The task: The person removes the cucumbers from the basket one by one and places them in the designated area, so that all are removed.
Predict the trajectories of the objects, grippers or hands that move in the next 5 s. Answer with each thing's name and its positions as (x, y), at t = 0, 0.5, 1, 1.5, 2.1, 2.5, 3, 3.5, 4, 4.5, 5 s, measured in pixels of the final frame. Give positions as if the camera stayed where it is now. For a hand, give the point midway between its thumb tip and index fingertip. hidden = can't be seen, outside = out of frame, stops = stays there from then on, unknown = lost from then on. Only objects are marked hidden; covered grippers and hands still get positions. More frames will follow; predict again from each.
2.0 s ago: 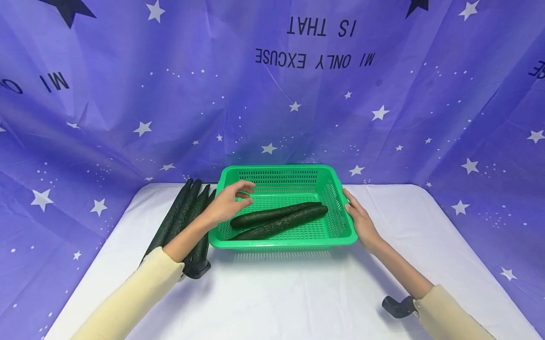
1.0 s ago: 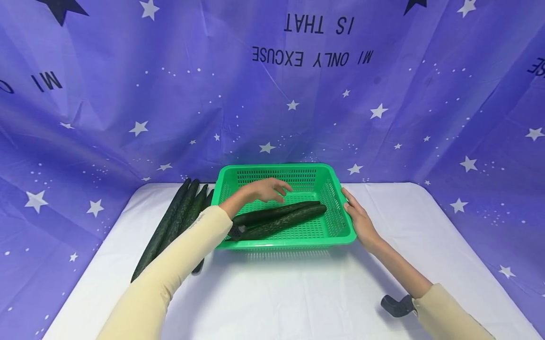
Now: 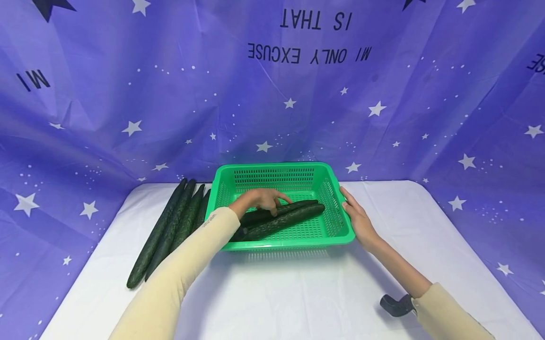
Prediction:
dark green cucumber: (272, 212) (272, 199) (266, 184) (242, 172) (208, 175) (185, 186) (156, 202) (140, 216) (145, 223) (146, 227) (145, 230)
left hand: (283, 210) (283, 194) (277, 174) (252, 158) (212, 160) (189, 171) (160, 185) (144, 199) (149, 209) stops

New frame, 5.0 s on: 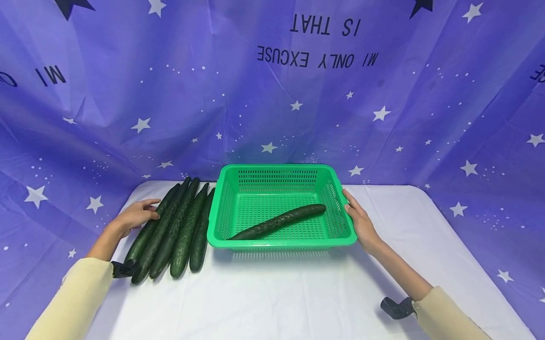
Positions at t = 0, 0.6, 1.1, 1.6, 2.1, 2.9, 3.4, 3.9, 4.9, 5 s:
curved dark green cucumber: (278, 221) (278, 221) (278, 221) (278, 221) (278, 221) (279, 221) (278, 219) (270, 210) (206, 179) (193, 182)
left hand: (156, 209) (184, 189) (237, 194) (272, 211) (279, 216) (277, 223) (278, 219) (276, 207) (210, 171) (199, 172)

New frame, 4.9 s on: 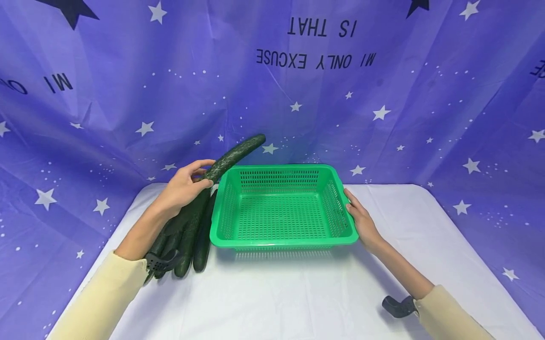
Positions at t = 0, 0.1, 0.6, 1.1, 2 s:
curved dark green cucumber: (208, 179) (196, 183) (160, 197) (137, 214) (135, 223)
left hand: (211, 172) (201, 174) (161, 189) (140, 203) (138, 214)

